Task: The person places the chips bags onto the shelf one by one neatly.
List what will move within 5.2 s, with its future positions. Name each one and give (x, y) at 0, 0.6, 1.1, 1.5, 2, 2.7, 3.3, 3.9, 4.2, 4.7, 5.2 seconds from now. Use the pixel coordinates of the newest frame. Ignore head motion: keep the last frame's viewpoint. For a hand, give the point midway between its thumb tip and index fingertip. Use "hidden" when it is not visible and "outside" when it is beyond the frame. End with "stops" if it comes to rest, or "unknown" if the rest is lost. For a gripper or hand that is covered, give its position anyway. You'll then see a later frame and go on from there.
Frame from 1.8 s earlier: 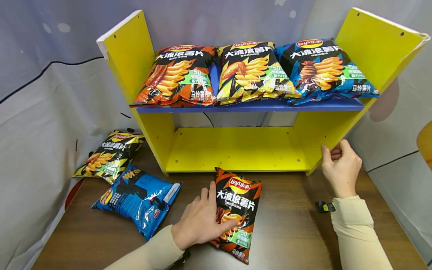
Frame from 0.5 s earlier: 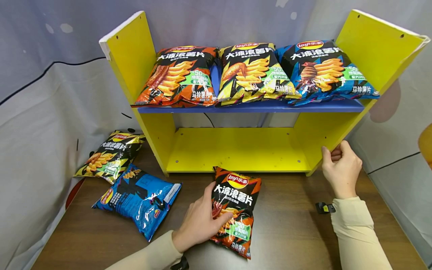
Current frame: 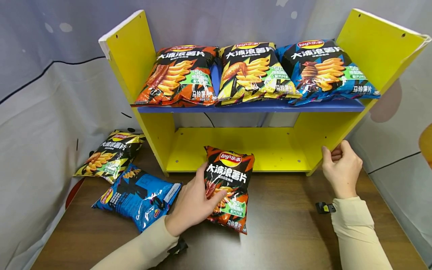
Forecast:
red and black chips bag: (225, 187) (203, 144) (195, 142) stops
left hand: (216, 174) (195, 135) (190, 130) (193, 131) (192, 133) (191, 138) (179, 166) (160, 184) (161, 189) (163, 191) (159, 193)

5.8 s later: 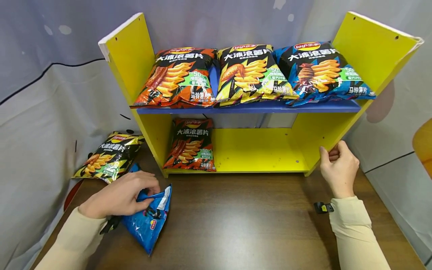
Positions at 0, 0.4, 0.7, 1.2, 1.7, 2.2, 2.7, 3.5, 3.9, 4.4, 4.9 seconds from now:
blue and black chips bag: (143, 211) (160, 220) (185, 224) (234, 215) (246, 209) (237, 212) (220, 215) (208, 220) (209, 220) (216, 221) (219, 223)
left hand: (157, 198) (170, 206) (190, 218) (236, 214) (250, 218) (237, 228) (209, 234) (195, 212) (212, 205) (222, 209) (220, 211)

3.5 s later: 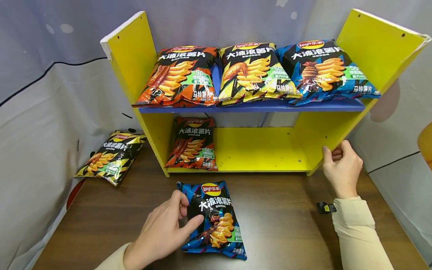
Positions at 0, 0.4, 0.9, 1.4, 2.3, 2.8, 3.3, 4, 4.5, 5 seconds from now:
blue and black chips bag: (210, 220) (211, 220) (218, 221) (221, 222) (233, 217) (244, 177) (239, 149) (234, 145) stops
left hand: (197, 211) (213, 204) (224, 209) (222, 210) (233, 207) (246, 171) (242, 142) (237, 135) (235, 135) (233, 136)

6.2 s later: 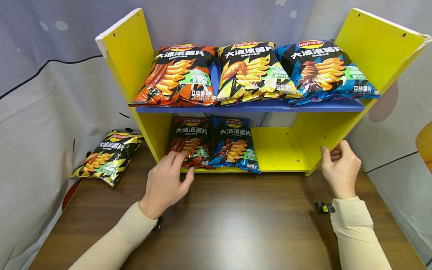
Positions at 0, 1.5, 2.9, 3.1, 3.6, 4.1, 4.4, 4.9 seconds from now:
yellow and black chips bag: (109, 156) (113, 155) (113, 158) (113, 161) (111, 177) (153, 200) (192, 210) (236, 216)
left hand: (190, 160) (111, 142) (109, 152) (109, 156) (106, 173) (151, 194) (187, 202) (234, 206)

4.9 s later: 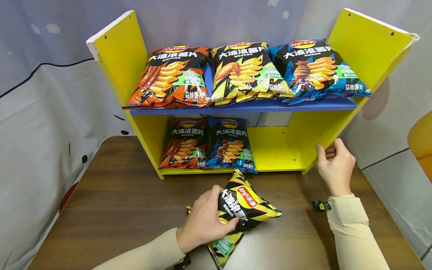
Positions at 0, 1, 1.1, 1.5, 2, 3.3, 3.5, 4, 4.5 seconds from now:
yellow and black chips bag: (233, 216) (244, 220) (244, 220) (243, 220) (243, 220) (241, 219) (241, 219) (244, 222) (252, 229)
left hand: (231, 206) (254, 202) (253, 202) (249, 198) (205, 169) (153, 139) (156, 140) stops
right hand: (321, 146) (320, 146) (320, 146) (320, 146) (320, 146) (266, 199) (258, 200) (250, 205) (247, 206)

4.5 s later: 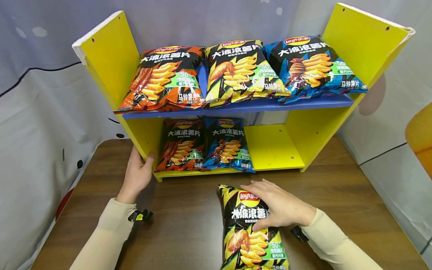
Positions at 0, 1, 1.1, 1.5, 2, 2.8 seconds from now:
yellow and black chips bag: (251, 230) (247, 232) (246, 233) (245, 231) (271, 188) hidden
right hand: (246, 206) (250, 209) (249, 209) (248, 208) (277, 169) unknown

